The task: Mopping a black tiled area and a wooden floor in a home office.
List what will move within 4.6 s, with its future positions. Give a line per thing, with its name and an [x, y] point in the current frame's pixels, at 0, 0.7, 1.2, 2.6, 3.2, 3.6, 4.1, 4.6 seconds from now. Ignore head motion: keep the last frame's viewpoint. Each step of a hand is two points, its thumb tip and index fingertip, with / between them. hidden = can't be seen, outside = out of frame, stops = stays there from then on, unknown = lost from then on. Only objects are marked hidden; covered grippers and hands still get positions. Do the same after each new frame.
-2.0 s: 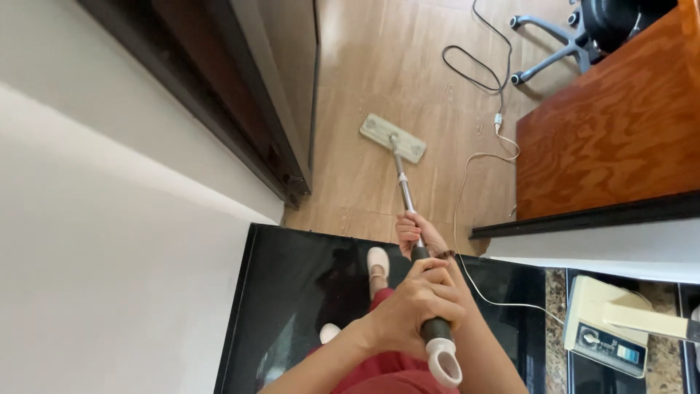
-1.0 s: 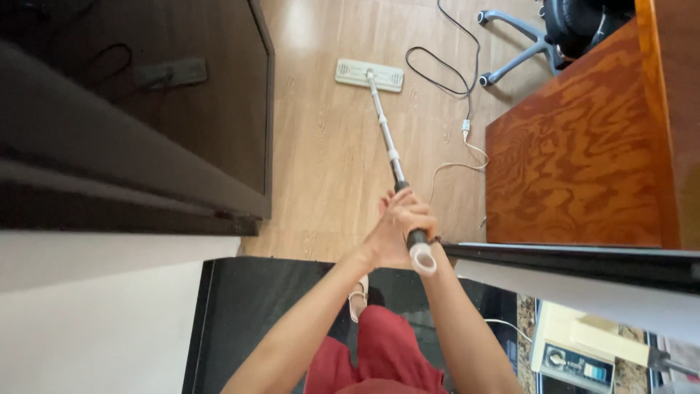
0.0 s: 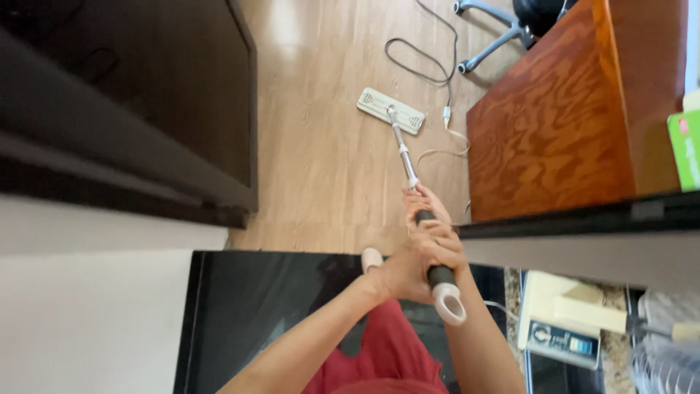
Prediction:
flat mop with metal pole: [409, 167] [432, 77] [413, 182] [312, 61] [251, 145] [236, 135] [216, 13] [232, 22]
left hand: [454, 300]/[454, 278] [470, 164]/[468, 145] [470, 328]/[473, 312] [346, 128]/[341, 118] [284, 243]/[266, 236] [238, 223]/[225, 219] [208, 46]/[199, 42] [240, 73]/[232, 66]
right hand: [417, 182]/[418, 192] [434, 105]/[431, 114] [411, 199]/[411, 208] [329, 97]/[334, 101] [279, 176]/[289, 179] [265, 167]/[274, 171] [243, 57]/[247, 66] [262, 64]/[263, 71]

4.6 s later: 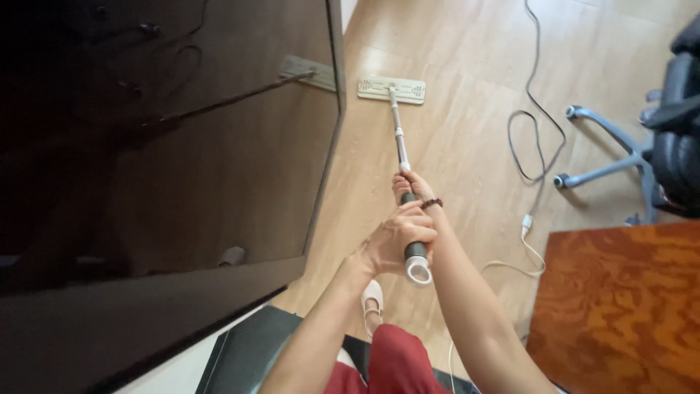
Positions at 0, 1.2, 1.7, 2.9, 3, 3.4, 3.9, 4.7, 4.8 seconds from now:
flat mop with metal pole: [400, 146] [475, 172] [502, 89] [570, 200] [569, 174] [560, 71] [519, 109] [434, 125] [434, 100]
left hand: [431, 257]/[425, 250] [516, 306]/[511, 299] [553, 178]/[545, 168] [651, 374]/[651, 357] [643, 322]/[645, 308] [611, 150]/[616, 137] [564, 210]/[565, 200] [498, 245]/[488, 234] [485, 208]/[478, 196]
right hand: [403, 166]/[403, 174] [456, 187]/[456, 200] [487, 106]/[489, 120] [537, 217]/[528, 225] [536, 196]/[529, 204] [524, 98]/[528, 109] [485, 143]/[487, 151] [418, 156]/[421, 163] [416, 133]/[419, 141]

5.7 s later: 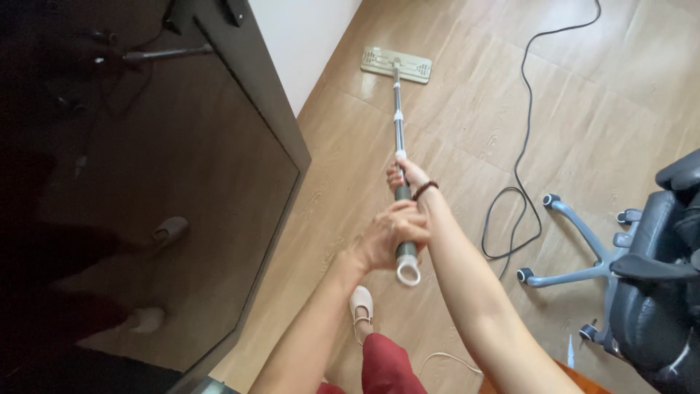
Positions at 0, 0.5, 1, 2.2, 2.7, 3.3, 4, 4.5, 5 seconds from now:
flat mop with metal pole: [399, 134] [353, 261] [350, 300] [339, 208] [318, 358] [436, 392] [534, 220] [498, 181] [368, 205]
left hand: [415, 255]/[412, 248] outside outside [347, 373]/[339, 365] outside outside [563, 371]/[577, 359] [503, 315]/[509, 304] outside
right hand: [394, 153]/[393, 163] [360, 246]/[358, 260] [356, 276]/[357, 287] [342, 218]/[343, 226] [332, 321]/[338, 337] [435, 357]/[434, 373] [507, 222]/[501, 231] [466, 193]/[466, 202] [361, 211]/[360, 222]

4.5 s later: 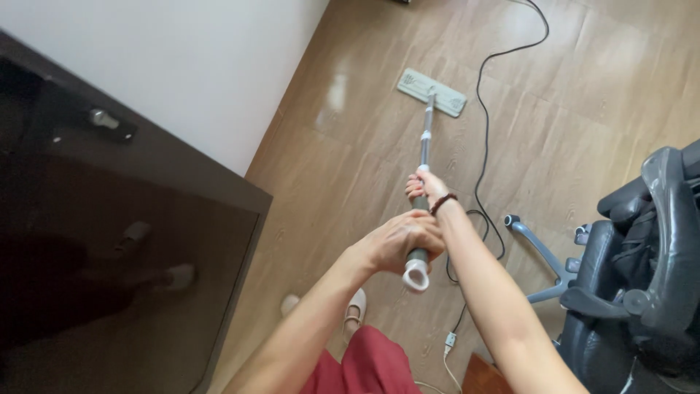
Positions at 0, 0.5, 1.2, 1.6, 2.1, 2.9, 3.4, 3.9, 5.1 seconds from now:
flat mop with metal pole: [424, 151] [287, 187] [291, 96] [282, 15] [286, 21] [250, 134] [290, 52] [324, 34] [392, 150]
left hand: [420, 270]/[421, 259] [274, 359]/[272, 350] [287, 172]/[277, 161] [284, 38]/[273, 39] [290, 51]/[280, 52] [263, 247]/[244, 237] [320, 103]/[306, 96] [343, 94]/[332, 82] [396, 286]/[387, 270]
right hand: [413, 168]/[413, 177] [304, 197]/[303, 208] [303, 121]/[309, 130] [287, 55]/[292, 65] [294, 63]/[293, 70] [281, 149]/[290, 153] [303, 90]/[307, 97] [333, 76]/[335, 82] [388, 163]/[390, 172]

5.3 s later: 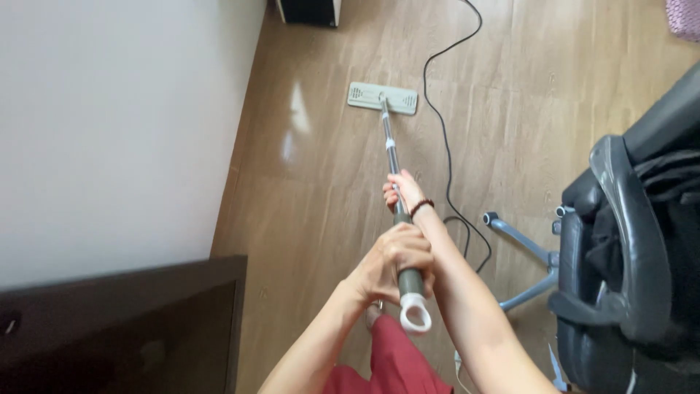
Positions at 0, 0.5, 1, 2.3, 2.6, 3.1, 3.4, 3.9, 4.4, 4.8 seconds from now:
flat mop with metal pole: [394, 161] [396, 110] [403, 269] [467, 210] [442, 224] [349, 363] outside [314, 245] [323, 180] [351, 265]
left hand: [426, 295]/[419, 281] [431, 215]/[431, 192] outside [497, 347]/[499, 331] [466, 360]/[462, 350] outside outside outside/[318, 393] [346, 284]/[337, 278] outside
right hand: [386, 175]/[395, 176] [397, 132]/[402, 129] [400, 264]/[406, 256] [449, 215]/[457, 218] [426, 231]/[436, 228] [353, 337]/[363, 338] [332, 371]/[342, 378] [321, 241]/[328, 239] [329, 187]/[335, 184] [357, 256]/[363, 252]

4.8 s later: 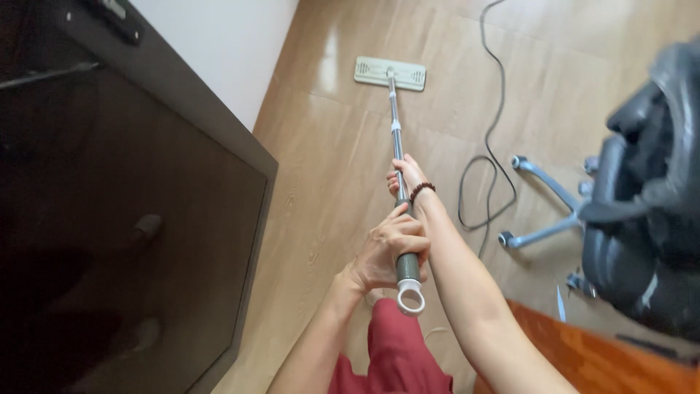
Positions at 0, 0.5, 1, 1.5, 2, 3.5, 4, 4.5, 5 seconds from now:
flat mop with metal pole: [397, 144] [380, 318] outside outside outside outside outside outside outside
left hand: [421, 274]/[414, 261] outside outside outside outside unknown
right hand: [392, 159]/[398, 157] [381, 296]/[388, 298] [389, 387]/[403, 371] outside outside outside outside outside outside

